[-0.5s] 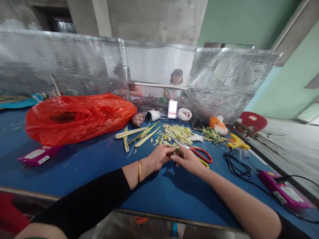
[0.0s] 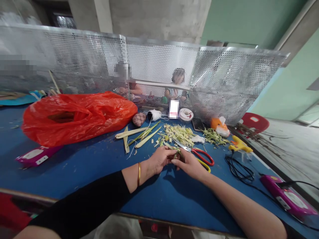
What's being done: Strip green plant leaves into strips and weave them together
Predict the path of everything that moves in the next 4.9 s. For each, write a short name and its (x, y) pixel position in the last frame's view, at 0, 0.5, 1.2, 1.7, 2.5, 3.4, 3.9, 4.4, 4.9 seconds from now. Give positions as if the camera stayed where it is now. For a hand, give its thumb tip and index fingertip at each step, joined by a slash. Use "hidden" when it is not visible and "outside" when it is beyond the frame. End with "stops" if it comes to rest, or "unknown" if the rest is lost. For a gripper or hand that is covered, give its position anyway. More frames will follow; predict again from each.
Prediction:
small woven green leaf piece: (177, 155) (178, 154) (179, 151) (172, 145) (171, 147) (183, 154) (181, 149) (159, 133) (165, 136)
scissors with red and yellow handles: (196, 153) (196, 153) (196, 153) (192, 153) (202, 142) (194, 147) (194, 147) (188, 152) (187, 154)
right hand: (171, 160)/(175, 159) (172, 158)/(175, 157) (183, 146)/(180, 148) (201, 159)/(192, 151) (194, 145)/(192, 141) (184, 153)/(187, 146) (186, 152)/(187, 144) (184, 158)/(183, 146) (182, 158)/(182, 145)

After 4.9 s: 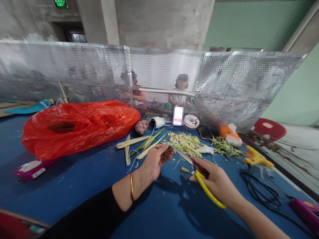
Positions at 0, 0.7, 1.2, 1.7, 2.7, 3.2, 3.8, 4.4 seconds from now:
small woven green leaf piece: (169, 147) (170, 147) (170, 146) (170, 147) (173, 156) (171, 156) (175, 159) (176, 155)
left hand: (169, 144)/(169, 146) (168, 144)/(169, 146) (168, 144)/(168, 146) (168, 144)/(168, 145) (175, 153)/(178, 151) (173, 151)/(175, 152) (176, 156)/(179, 158) (176, 153)/(177, 152)
right hand: (190, 174)/(189, 158) (190, 175)/(189, 160) (190, 174)/(189, 159) (194, 171)/(192, 158) (195, 173)/(193, 156) (194, 175)/(193, 159) (192, 176)/(191, 171) (200, 172)/(198, 164)

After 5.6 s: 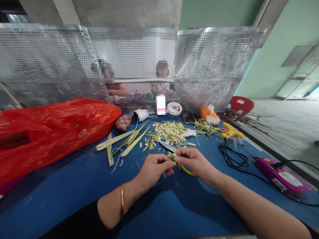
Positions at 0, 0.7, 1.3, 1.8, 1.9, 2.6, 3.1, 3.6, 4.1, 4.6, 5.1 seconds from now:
left hand: (177, 162)/(173, 168) (173, 160)/(173, 161) (173, 167)/(175, 167) (172, 170)/(175, 170) (173, 169)/(175, 170) (174, 168)/(176, 169) (174, 168)/(176, 168) (174, 168)/(176, 169) (174, 169)/(176, 170) (174, 170)/(176, 170) (170, 165)/(174, 165)
right hand: (173, 159)/(176, 162) (197, 129)/(198, 133) (199, 136)/(196, 133) (203, 141)/(202, 140) (202, 140)/(201, 139) (206, 139)/(205, 138) (207, 140)/(205, 141) (205, 141)/(203, 142) (204, 142)/(202, 143) (202, 143)/(201, 146) (193, 141)/(192, 140)

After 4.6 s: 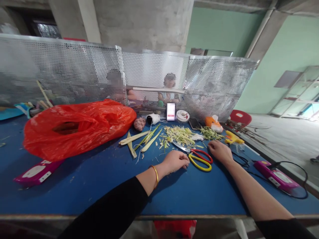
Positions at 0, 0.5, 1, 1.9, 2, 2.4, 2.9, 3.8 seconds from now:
scissors with red and yellow handles: (193, 155) (193, 155) (193, 155) (193, 155) (193, 154) (194, 142) (195, 141) (206, 138)
long green leaf: (150, 135) (150, 135) (150, 135) (150, 135) (150, 135) (149, 137) (151, 135) (188, 139)
left hand: (189, 163)/(190, 164) (186, 159)/(188, 160) (154, 139)/(155, 139) (148, 139)/(147, 141) (150, 139)/(148, 142) (145, 137)/(145, 139) (150, 140)/(149, 142) (189, 147)/(186, 153)
right hand: (210, 146)/(208, 148) (204, 142)/(202, 142) (185, 157)/(181, 159) (200, 157)/(193, 152) (200, 157)/(193, 151) (202, 146)/(196, 140) (199, 145)/(197, 141) (191, 144)/(187, 146)

